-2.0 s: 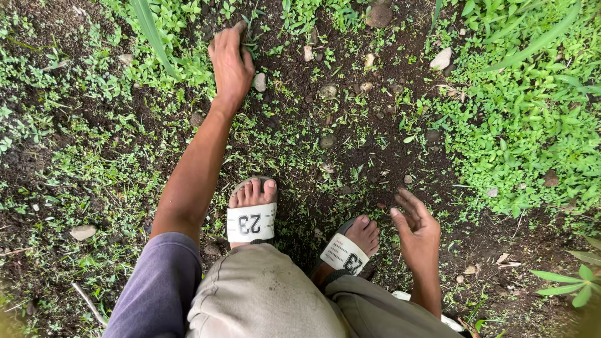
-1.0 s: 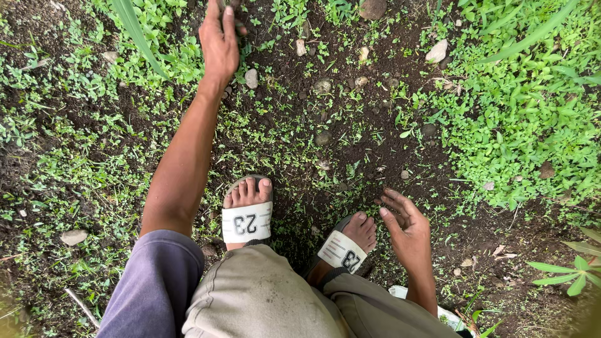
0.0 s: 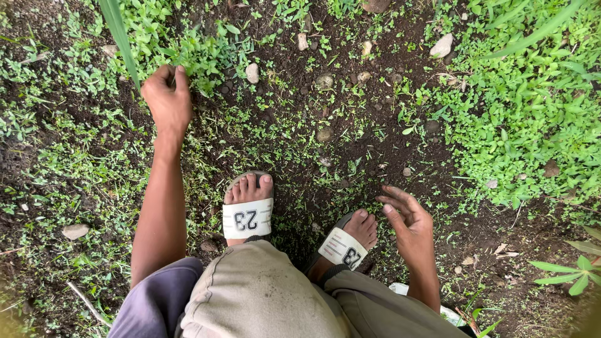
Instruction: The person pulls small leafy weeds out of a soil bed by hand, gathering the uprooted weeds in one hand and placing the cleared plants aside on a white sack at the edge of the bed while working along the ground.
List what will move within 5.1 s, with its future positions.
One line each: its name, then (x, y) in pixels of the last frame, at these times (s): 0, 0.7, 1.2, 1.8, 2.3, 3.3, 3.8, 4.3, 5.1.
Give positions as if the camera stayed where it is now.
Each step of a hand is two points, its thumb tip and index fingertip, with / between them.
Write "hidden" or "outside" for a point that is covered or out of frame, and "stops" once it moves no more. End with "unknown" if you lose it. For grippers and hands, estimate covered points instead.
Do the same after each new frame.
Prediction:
bunch of small leafy green weeds: hidden (232, 33) (228, 28) (243, 116) (228, 55) (239, 76) (188, 62) (220, 106) (194, 95)
left hand: (186, 66)/(187, 76) (227, 42)/(221, 40) (233, 39)/(216, 45) (245, 121)/(245, 122) (227, 57)/(215, 63) (240, 85)/(248, 80) (195, 69)/(171, 51) (216, 106)/(219, 100) (200, 99)/(194, 88)

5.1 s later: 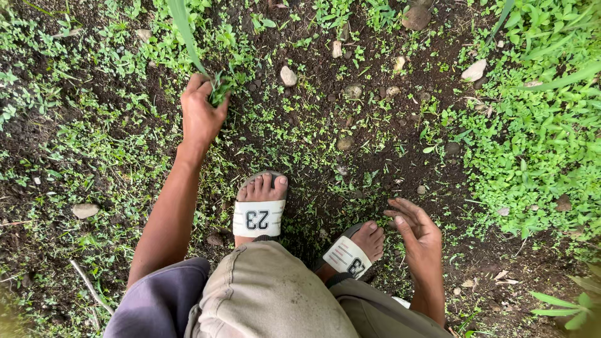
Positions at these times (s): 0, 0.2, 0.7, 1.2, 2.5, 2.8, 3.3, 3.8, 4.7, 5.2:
bunch of small leafy green weeds: (221, 89) (231, 78) (230, 63) (229, 70) (249, 40) (283, 25) (321, 12) outside (337, 11) outside
left hand: (226, 94)/(222, 82) (234, 80)/(228, 66) (243, 70)/(228, 55) (235, 64)/(238, 59) (247, 37)/(258, 29) (281, 27)/(290, 20) (318, 12)/outside (343, 3)/outside (342, 14)/outside outside

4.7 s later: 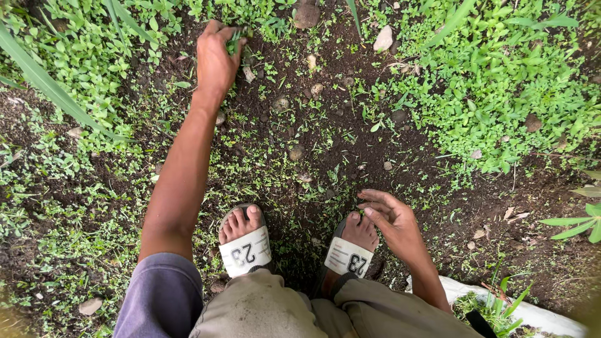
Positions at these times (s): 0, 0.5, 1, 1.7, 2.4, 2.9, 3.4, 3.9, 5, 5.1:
bunch of small leafy green weeds: (234, 41) (234, 14) (234, 17) (250, 19) (277, 23) (266, 35) (255, 35) (259, 16) outside outside
left hand: (240, 41)/(236, 28) (248, 18)/outside (248, 15)/(249, 12) (255, 26)/(258, 17) (281, 34)/(277, 16) (257, 37)/(275, 28) (259, 40)/(253, 20) (268, 18)/(271, 18) outside (272, 1)/outside

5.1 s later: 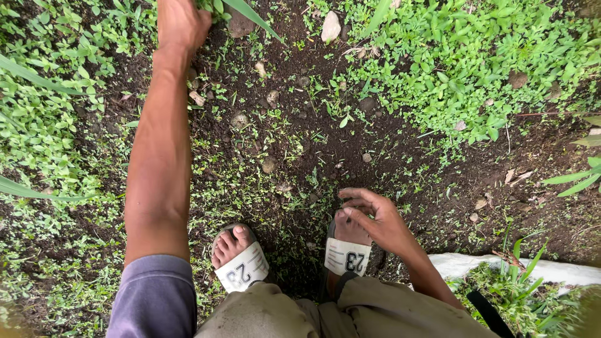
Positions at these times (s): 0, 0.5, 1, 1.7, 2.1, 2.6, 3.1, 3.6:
bunch of small leafy green weeds: (210, 8) (210, 16) (204, 9) (119, 11) (163, 7) (152, 34) (165, 29) (120, 41)
left hand: (203, 14)/outside (204, 29)/(203, 4) (212, 12)/outside (135, 2)/outside (159, 22)/outside (157, 35)/(148, 30) (151, 31)/(153, 16) (133, 49)/(96, 28)

